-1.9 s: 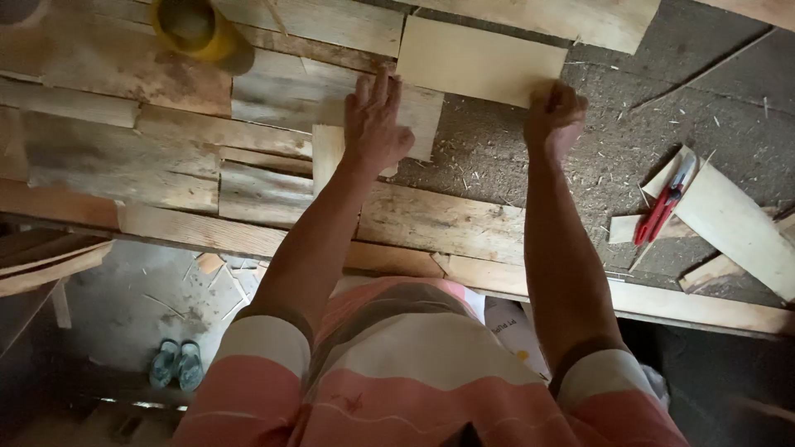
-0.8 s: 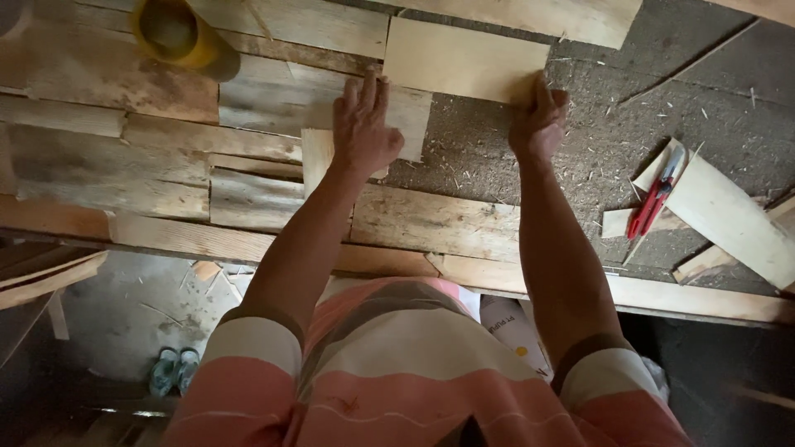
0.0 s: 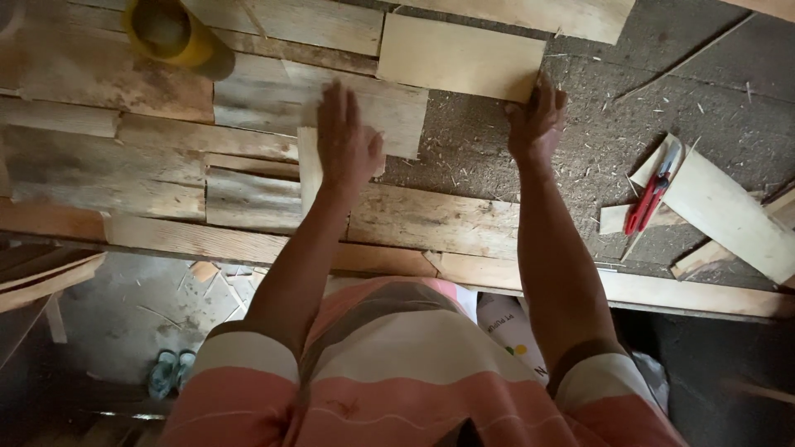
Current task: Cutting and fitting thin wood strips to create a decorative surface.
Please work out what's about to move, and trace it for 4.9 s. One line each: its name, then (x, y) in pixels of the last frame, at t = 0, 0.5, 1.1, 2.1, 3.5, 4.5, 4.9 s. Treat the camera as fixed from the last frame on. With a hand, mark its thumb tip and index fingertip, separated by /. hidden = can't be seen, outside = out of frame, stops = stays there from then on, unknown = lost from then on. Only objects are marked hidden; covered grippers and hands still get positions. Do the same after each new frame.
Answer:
short pale wood veneer strip: (309, 161) (309, 161) (315, 163) (513, 191) (568, 134) stops
red utility knife: (651, 194) (651, 194) (651, 194) (651, 194) (626, 178) (634, 174) (632, 175)
left hand: (379, 131)/(347, 86) (333, 190)/(297, 159) (326, 200)/(284, 179) (476, 234)/(472, 195) (362, 203)/(359, 199) (358, 157)/(345, 138) (351, 137)/(339, 120)
right hand: (507, 109)/(541, 71) (526, 106)/(554, 78) (471, 225)/(473, 224) (498, 212)/(490, 205) (616, 209)/(643, 199) (618, 201)/(635, 196) (616, 197)/(630, 197)

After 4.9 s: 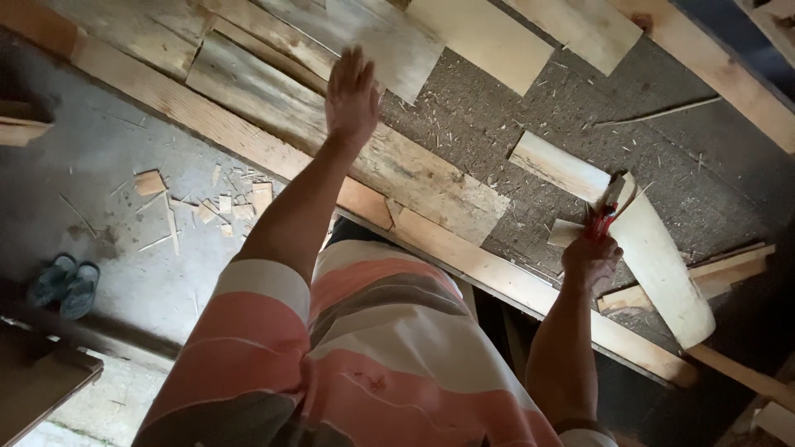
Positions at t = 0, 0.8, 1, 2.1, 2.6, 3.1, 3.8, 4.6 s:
red utility knife: (605, 214) (607, 209) (605, 212) (514, 151) (466, 116) (452, 107) (360, 54) outside
left hand: (376, 86)/(372, 62) (388, 64)/(384, 26) (386, 67)/(382, 25) outside unknown
right hand: (587, 229)/(597, 233) (590, 224)/(597, 232) (592, 236)/(604, 229) (480, 170)/(490, 156) (429, 147)/(438, 132) (414, 139)/(424, 124) (339, 104)/(348, 86) (239, 21)/(242, 20)

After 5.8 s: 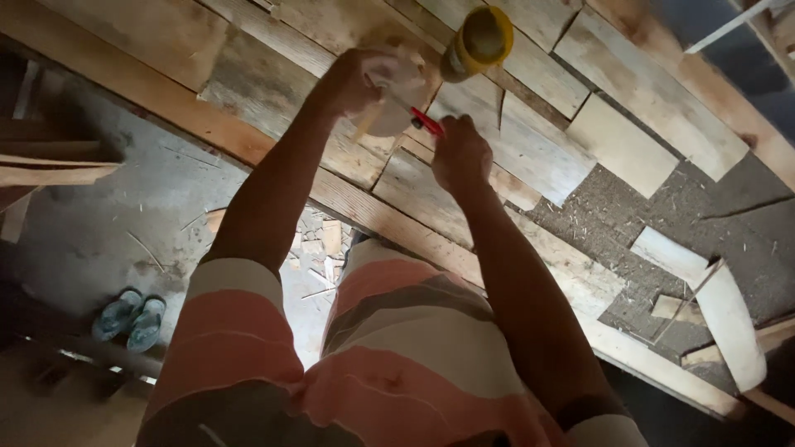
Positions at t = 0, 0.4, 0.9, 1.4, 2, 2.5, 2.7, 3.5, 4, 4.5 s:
red utility knife: (420, 118) (430, 179) (440, 188) stops
short strip of paper tape: (368, 119) (389, 96) (466, 125) (477, 88) (488, 33) (490, 60) (502, 71) (480, 41) (466, 28) (481, 32)
left hand: (384, 99)/(396, 69) (387, 82)/(388, 72) (452, 64)/(460, 96) (469, 19)/(470, 57) (490, 53)/(445, 32) (484, 38)/(443, 37) (478, 35)/(438, 33) (471, 29)/(446, 4) (450, 14)/outside outside/(448, 14)
right hand: (438, 137)/(442, 131) (446, 189)/(449, 180) (505, 130)/(477, 124) (486, 105)/(480, 107) (501, 56)/(501, 75) (505, 75)/(511, 89) (517, 87)/(526, 101) (501, 67)/(528, 42) (469, 99)/(494, 24) (502, 52)/(513, 29)

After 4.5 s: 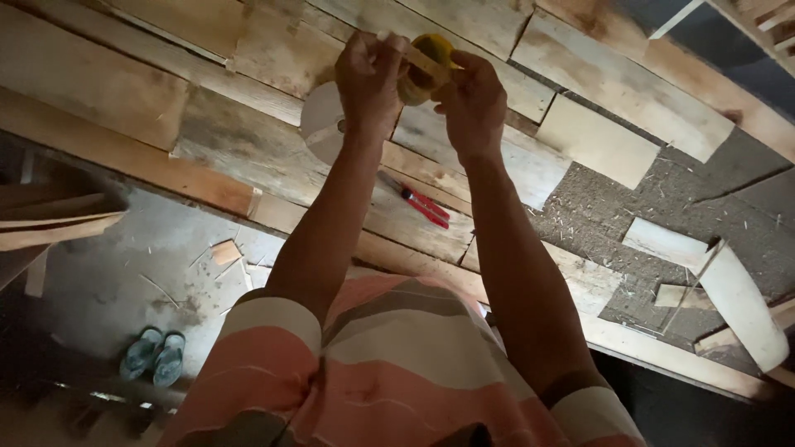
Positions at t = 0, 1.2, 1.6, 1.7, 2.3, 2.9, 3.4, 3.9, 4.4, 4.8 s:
short strip of paper tape: (425, 62) (497, 158) (554, 181) (562, 178) (559, 151) (558, 141) (558, 142) (557, 142) (556, 142) (550, 143)
left hand: (396, 37)/(390, 51) (488, 137)/(465, 104) (543, 187)/(540, 181) (543, 182)/(541, 182) (551, 159)/(549, 165) (548, 154)/(547, 157) (555, 153)/(552, 160) (546, 158)/(543, 165) (543, 165)/(535, 170) (539, 170)/(532, 170)
right hand: (449, 78)/(457, 53) (515, 159)/(526, 137) (571, 175)/(574, 155) (584, 172)/(584, 155) (583, 169)/(582, 152) (578, 139)/(571, 140) (579, 138)/(576, 131) (576, 128)/(577, 131) (580, 126)/(580, 137) (579, 137)/(575, 135)

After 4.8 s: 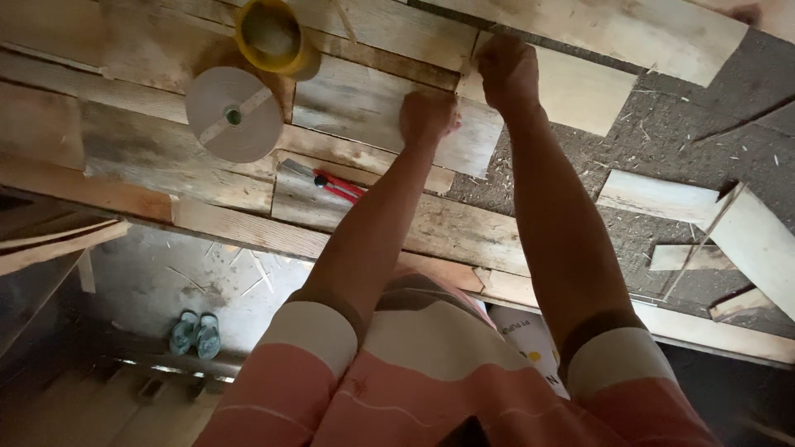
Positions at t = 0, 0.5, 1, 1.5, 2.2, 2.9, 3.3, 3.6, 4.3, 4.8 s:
red utility knife: (327, 181) (327, 181) (327, 181) (327, 181) (327, 181) (314, 182) (307, 173) (352, 155) (490, 102) (485, 99)
left hand: (456, 117)/(447, 118) (460, 114)/(452, 118) (454, 103)/(456, 121) (455, 88)/(452, 113) (430, 78)/(448, 103) (434, 69)/(444, 109) (440, 72)/(445, 104) (448, 87)/(444, 104) (447, 94)/(446, 101) (447, 94)/(448, 99)
right hand: (496, 70)/(490, 69) (464, 72)/(478, 63) (476, 68)/(487, 66) (464, 77)/(484, 49) (471, 81)/(483, 78) (327, 192)/(329, 179) (326, 190)/(331, 196) (409, 189)/(412, 199) (496, 106)/(491, 97) (492, 111)/(484, 98)

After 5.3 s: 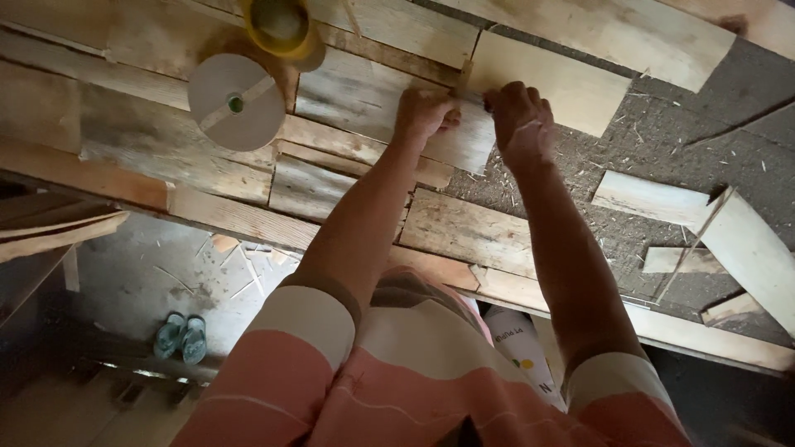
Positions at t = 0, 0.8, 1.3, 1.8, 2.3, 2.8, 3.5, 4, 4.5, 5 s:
red utility knife: (488, 102) (493, 107) (502, 115) (541, 168) (550, 177) (550, 177) (550, 177) hidden hidden hidden
short strip of paper tape: (462, 79) (463, 79) (458, 86) (434, 97) (462, 166) (437, 181) (430, 59) outside stops
left hand: (457, 101)/(457, 108) (454, 101)/(455, 107) (452, 97)/(453, 104) (421, 78)/(436, 99) (448, 168)/(447, 169) (435, 184)/(432, 180) (429, 65)/(415, 21) (433, 15)/outside (436, 12)/outside (434, 11)/outside
right hand: (500, 108)/(491, 102) (499, 113)/(494, 109) (515, 129)/(504, 116) (542, 175)/(549, 170) (476, 179)/(477, 163) (439, 182)/(437, 175) (443, 48)/(441, 51) outside outside outside

